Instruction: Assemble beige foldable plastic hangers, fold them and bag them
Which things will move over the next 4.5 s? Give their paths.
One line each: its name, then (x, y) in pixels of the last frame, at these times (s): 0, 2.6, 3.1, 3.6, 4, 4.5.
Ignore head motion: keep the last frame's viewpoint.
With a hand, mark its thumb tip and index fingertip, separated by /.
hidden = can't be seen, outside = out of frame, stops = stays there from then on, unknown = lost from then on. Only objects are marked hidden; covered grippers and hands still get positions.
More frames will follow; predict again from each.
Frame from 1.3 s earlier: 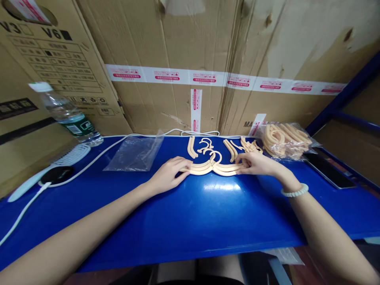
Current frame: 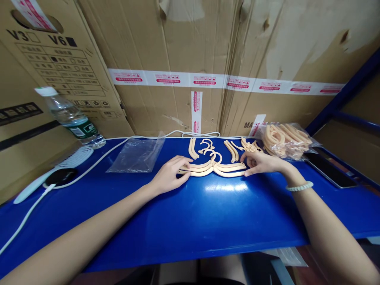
beige hanger hook: (207, 143) (207, 143) (207, 143) (210, 142) (214, 135) (230, 140)
right hand: (244, 176)/(242, 164) (241, 143)/(243, 146) (211, 147)/(217, 147) (209, 140)/(212, 142) (214, 136)/(215, 140) (225, 149)/(228, 150)

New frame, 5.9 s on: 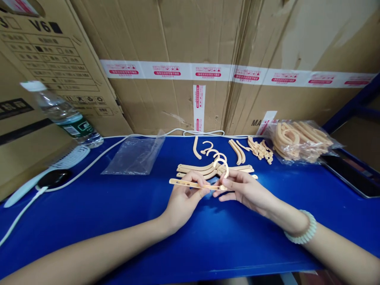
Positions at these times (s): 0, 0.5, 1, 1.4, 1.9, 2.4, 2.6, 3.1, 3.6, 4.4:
beige hanger hook: (222, 169) (223, 167) (224, 167) (224, 170) (211, 169) (208, 168) (206, 167) (200, 176) (204, 181) (206, 164)
beige hanger arm: (193, 184) (194, 183) (192, 178) (189, 173) (191, 172) (188, 175) (184, 174) (187, 178) (191, 178) (185, 178)
beige hanger arm: (236, 151) (236, 151) (236, 151) (236, 151) (236, 151) (235, 150) (240, 147) (232, 158) (226, 169) (241, 172)
left hand: (209, 186)/(202, 188) (209, 187)/(202, 190) (208, 187)/(202, 186) (208, 184)/(199, 178) (214, 189)/(204, 181) (214, 187)/(203, 179) (213, 185)/(202, 178) (214, 187)/(202, 178) (214, 193)/(204, 182) (212, 185)/(201, 176)
right hand: (220, 180)/(220, 182) (218, 181)/(222, 182) (216, 180)/(221, 180) (216, 181)/(220, 182) (235, 160)/(229, 157) (238, 156)/(234, 156) (249, 144)/(244, 143) (220, 180)/(218, 170) (215, 193)/(216, 190) (223, 184)/(229, 179)

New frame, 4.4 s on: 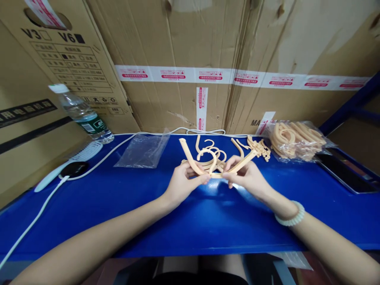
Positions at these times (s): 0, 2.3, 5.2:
beige hanger hook: (207, 158) (219, 156) (219, 156)
beige hanger arm: (191, 161) (202, 179) (197, 184)
beige hanger arm: (239, 166) (233, 184) (233, 184)
left hand: (212, 177)/(203, 169) (204, 184)/(199, 180) (205, 182)/(204, 180)

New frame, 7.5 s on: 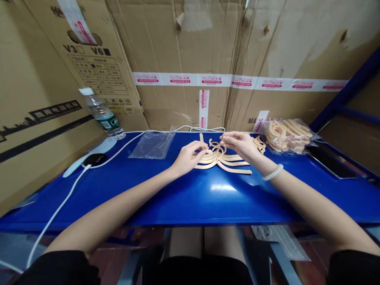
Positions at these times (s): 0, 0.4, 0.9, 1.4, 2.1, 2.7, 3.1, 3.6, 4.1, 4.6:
beige hanger hook: (223, 142) (223, 145) (227, 143) (225, 149) (221, 151) (222, 152) (225, 152) (224, 156) (224, 155) (223, 152)
beige hanger arm: (202, 143) (206, 152) (198, 157) (198, 158) (200, 162) stops
left hand: (205, 151)/(208, 150) (211, 163)/(202, 155) (210, 163)/(203, 163) (209, 163)/(202, 163) (211, 166)/(205, 167) (212, 167)/(205, 167) (213, 165)/(204, 165) (213, 167)/(205, 164) (214, 166)/(205, 165) (210, 164)/(204, 165)
right hand: (222, 137)/(222, 136) (225, 151)/(226, 146) (224, 156)/(224, 147) (219, 160)/(218, 160) (216, 164)/(218, 164) (215, 164)/(219, 164) (216, 164)/(220, 162) (218, 167)/(221, 165) (217, 166)/(220, 165) (218, 163)/(220, 163)

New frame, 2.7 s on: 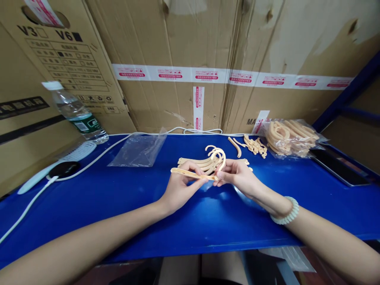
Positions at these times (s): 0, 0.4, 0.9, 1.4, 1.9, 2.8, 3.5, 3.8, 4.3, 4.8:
beige hanger hook: (220, 158) (224, 158) (223, 163) (223, 161) (222, 159) (218, 163) (199, 159) (196, 162) (196, 168) (201, 171)
beige hanger arm: (192, 174) (191, 169) (193, 170) (193, 170) (191, 172) (192, 163) (187, 162) (185, 160) (188, 164) (193, 163)
beige hanger arm: (236, 146) (236, 146) (236, 146) (236, 146) (236, 146) (236, 146) (234, 145) (220, 149) (227, 154) (226, 160)
left hand: (209, 177)/(199, 177) (209, 175)/(199, 174) (210, 177)/(200, 174) (210, 176)/(200, 174) (206, 174)/(199, 175) (214, 181)/(205, 171) (210, 178)/(202, 169) (209, 176)/(201, 170) (211, 177)/(202, 170) (214, 183)/(205, 174)
right hand: (212, 174)/(216, 172) (213, 173)/(218, 170) (215, 176)/(219, 174) (214, 176)/(218, 173) (215, 173)/(218, 172) (212, 176)/(211, 173) (235, 147)/(233, 148) (234, 145)/(230, 145) (217, 174)/(216, 162) (212, 182)/(215, 175)

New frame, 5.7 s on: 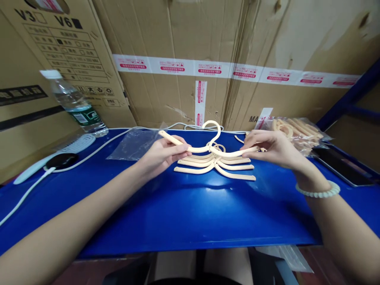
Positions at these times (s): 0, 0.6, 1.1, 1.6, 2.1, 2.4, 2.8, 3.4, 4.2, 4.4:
beige foldable hanger: (214, 156) (214, 156) (217, 156) (214, 153) (209, 139) stops
beige foldable hanger: (214, 160) (214, 160) (217, 160) (214, 156) (208, 142) stops
beige hanger hook: (218, 150) (218, 150) (219, 151) (217, 148) (211, 134) stops
beige hanger arm: (194, 171) (194, 171) (202, 166) (204, 164) (202, 146) (201, 145) (196, 145) stops
beige hanger arm: (235, 176) (235, 176) (232, 168) (222, 165) (215, 146) (215, 144) (225, 145) stops
beige hanger hook: (213, 131) (218, 156) (217, 154) (216, 153) (210, 137) stops
beige hanger arm: (181, 144) (199, 178) (201, 171) (204, 169) (202, 150) (202, 148) (198, 150) stops
beige hanger arm: (236, 153) (231, 183) (231, 173) (220, 169) (214, 149) (215, 148) (224, 152) stops
left hand: (191, 148)/(186, 146) (190, 175)/(184, 174) (188, 167)/(186, 167) (202, 175)/(205, 157) (203, 154)/(202, 141) (204, 154)/(201, 140) (198, 162)/(199, 148) (193, 161)/(195, 152) (191, 161)/(193, 149) (191, 161)/(193, 149)
right hand: (242, 157)/(243, 155) (247, 186)/(248, 182) (250, 172)/(245, 165) (216, 170)/(222, 153) (213, 150)/(215, 139) (215, 152)/(216, 138) (229, 153)/(226, 147) (235, 158)/(230, 156) (261, 144)/(255, 143) (259, 144)/(253, 143)

